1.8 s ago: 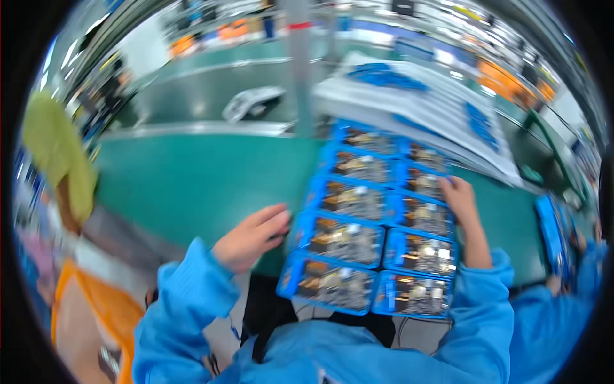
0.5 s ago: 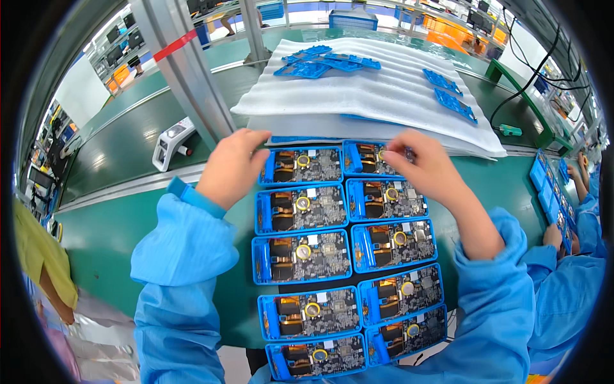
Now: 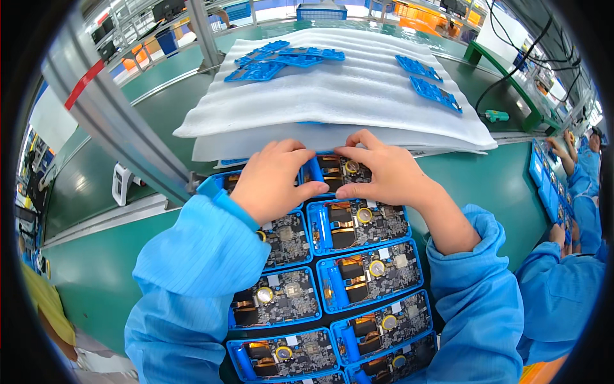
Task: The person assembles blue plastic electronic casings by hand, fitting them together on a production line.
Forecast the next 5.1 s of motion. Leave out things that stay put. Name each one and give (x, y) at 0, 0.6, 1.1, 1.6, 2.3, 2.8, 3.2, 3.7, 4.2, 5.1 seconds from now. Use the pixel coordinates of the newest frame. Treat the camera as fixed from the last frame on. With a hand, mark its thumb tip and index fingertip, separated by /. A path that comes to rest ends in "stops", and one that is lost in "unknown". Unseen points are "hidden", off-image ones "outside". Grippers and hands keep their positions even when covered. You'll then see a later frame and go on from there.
blue plastic back cover: (315, 54) (315, 54) (315, 54) (315, 54) (320, 39) (254, 114) (234, 200) (253, 186) (257, 190) (259, 189)
blue casing with circuit board: (233, 182) (233, 182) (233, 182) (233, 182) (233, 182) (233, 182) (233, 182) (233, 182) (233, 182) (263, 210)
left hand: (320, 189)/(310, 156) (315, 201)/(309, 165) (311, 201)/(308, 158) (243, 189)/(231, 169) (261, 181)/(252, 178) (225, 145)/(247, 134) (181, 182)/(211, 165) (203, 192)/(207, 202) (227, 206)/(223, 206) (231, 207)/(220, 205)
right hand: (341, 194)/(342, 152) (343, 202)/(337, 158) (348, 138)/(355, 133) (401, 177)/(402, 168) (344, 47)/(344, 46) (308, 133)/(293, 131) (278, 212)/(213, 148) (272, 222)/(264, 157) (275, 214)/(264, 162) (279, 209)/(274, 156)

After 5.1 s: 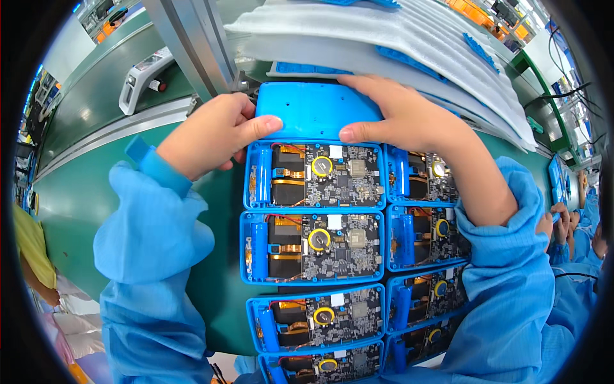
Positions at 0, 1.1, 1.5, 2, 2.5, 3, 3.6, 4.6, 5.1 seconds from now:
blue plastic back cover: (318, 112) (315, 103) (303, 105) (319, 101) (315, 102) (329, 107) (336, 84) (348, 92) (339, 116)
blue casing with circuit board: (318, 137) (319, 124) (309, 126) (325, 125) (315, 118) (326, 123) (321, 105) (334, 112) (324, 131)
left hand: (283, 124)/(260, 124) (288, 98)/(275, 121) (301, 112)/(279, 129) (298, 107)/(284, 117) (286, 124)/(291, 94) (283, 130)/(291, 96) (312, 137)/(356, 85) (304, 121)/(310, 74) (323, 136)/(323, 99)
right hand: (343, 137)/(342, 82) (343, 128)/(341, 75) (323, 134)/(327, 76) (337, 95)/(340, 75) (335, 120)/(349, 104) (358, 128)/(349, 96) (385, 85)/(358, 100) (345, 138)/(347, 95) (345, 160)/(340, 125)

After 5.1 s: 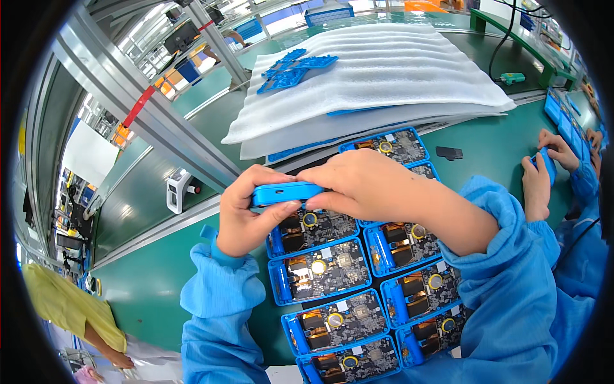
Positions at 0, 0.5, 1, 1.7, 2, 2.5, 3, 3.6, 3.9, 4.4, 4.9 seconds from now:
blue plastic back cover: (289, 189) (284, 192) (273, 190) (432, 98) (489, 139) (476, 145) (420, 194) (393, 179) (321, 143) (307, 181) (274, 200)
blue casing with circuit board: (289, 199) (284, 201) (273, 198) (438, 115) (504, 152) (499, 158) (440, 211) (405, 198) (327, 164) (309, 197) (298, 201)
blue plastic back cover: (316, 62) (316, 62) (316, 62) (316, 62) (316, 62) (316, 62) (316, 62) (316, 62) (316, 62) (312, 63) (296, 60)
left hand: (292, 201)/(285, 178) (273, 202)/(278, 179) (260, 200)/(266, 177) (354, 164)/(359, 89) (426, 155)/(450, 113) (442, 169)/(451, 133) (379, 181)/(398, 138) (360, 199)/(365, 159) (312, 156)/(301, 122) (311, 176)/(308, 161) (291, 134)/(273, 109)
right hand: (313, 210)/(305, 188) (309, 215)/(298, 182) (307, 203)/(293, 177) (422, 134)/(418, 101) (458, 161)/(453, 121) (458, 167)/(451, 135) (421, 223)/(427, 171) (415, 209)/(418, 167) (429, 144)/(419, 117) (331, 70)/(332, 58) (335, 54)/(336, 54)

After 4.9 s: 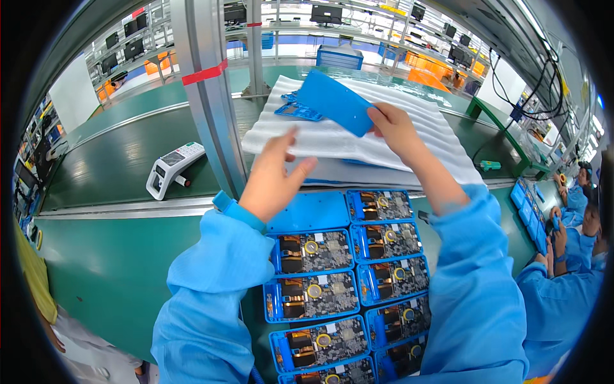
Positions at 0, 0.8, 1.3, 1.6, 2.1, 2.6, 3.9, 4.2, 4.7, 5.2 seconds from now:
blue plastic back cover: (336, 102) (381, 247) (332, 268) (261, 175) (345, 209) (316, 248) (299, 252) (299, 252) (304, 247) (305, 254)
left hand: (315, 166)/(302, 136) (312, 270)/(345, 252) (268, 229)/(266, 198) (231, 203)/(251, 200) (262, 217)/(267, 215) (269, 240)/(268, 218) (273, 245)/(273, 239) (284, 258)/(279, 236) (284, 256)/(276, 242) (280, 266)/(275, 229)
right hand: (368, 111)/(366, 110) (404, 200)/(347, 209) (345, 208)/(303, 237) (297, 227)/(292, 194) (329, 245)/(314, 173) (341, 240)/(316, 202) (325, 266)/(307, 235) (328, 261)/(311, 229) (325, 260)/(316, 209) (327, 251)/(326, 233)

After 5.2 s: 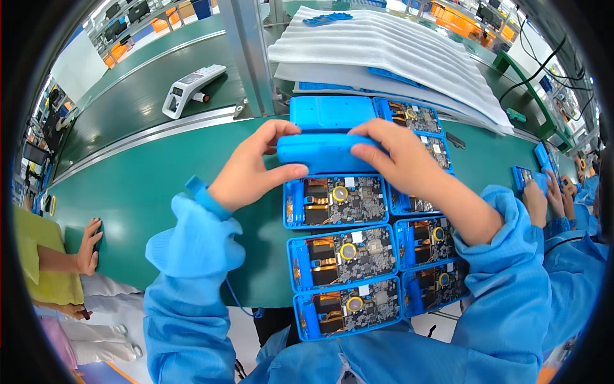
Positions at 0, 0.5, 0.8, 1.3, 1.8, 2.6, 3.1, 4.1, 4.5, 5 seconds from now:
blue plastic back cover: (328, 150) (329, 161) (345, 163) (335, 158) (310, 161) (313, 169) (312, 152) (321, 150) (330, 109) (341, 125)
blue casing with circuit board: (328, 167) (345, 165) (364, 169) (330, 170) (302, 167) (304, 178) (307, 170) (317, 176) (321, 158) (323, 158)
left hand: (300, 170)/(296, 131) (288, 180)/(294, 154) (327, 174)/(334, 145) (297, 180)/(303, 142) (300, 185)/(305, 151) (300, 192)/(304, 157) (307, 174)/(298, 136) (297, 187)/(292, 127) (291, 176)/(291, 134) (299, 163)/(290, 139)
right hand: (352, 152)/(350, 135) (358, 174)/(348, 150) (367, 178)/(355, 154) (374, 173)/(365, 153) (323, 173)/(323, 157) (310, 189)/(309, 156) (313, 155)/(307, 127) (333, 174)/(319, 124) (341, 147)/(333, 93) (349, 158)/(344, 107)

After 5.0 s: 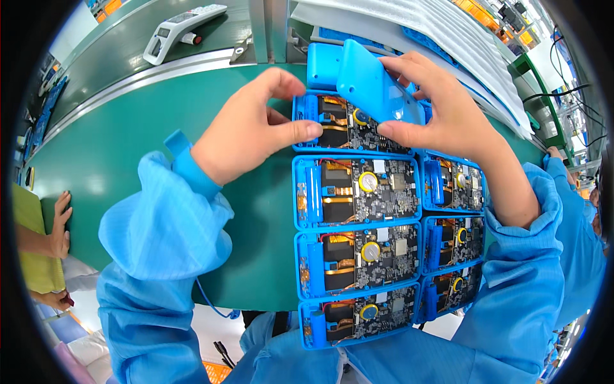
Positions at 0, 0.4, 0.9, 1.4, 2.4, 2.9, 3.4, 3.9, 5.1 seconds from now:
blue plastic back cover: (378, 88) (372, 98) (366, 109) (367, 102) (364, 95) (347, 109) (371, 106) (370, 108) (350, 118)
blue casing with circuit board: (351, 125) (340, 131) (340, 131) (340, 131) (346, 129) (348, 147) (348, 138) (348, 138) (348, 148)
left hand: (319, 127)/(306, 95) (262, 142)/(286, 127) (262, 141)/(289, 124) (292, 118)/(289, 99) (297, 109)/(299, 85) (306, 119)/(296, 100) (323, 143)/(319, 134) (321, 138)/(316, 131) (317, 137)/(302, 89)
right hand: (384, 131)/(383, 67) (379, 137)/(378, 71) (375, 144)/(375, 81) (375, 141)/(376, 79) (374, 134)/(372, 71) (362, 138)/(351, 78) (379, 137)/(384, 82) (385, 138)/(386, 83) (380, 141)/(350, 87)

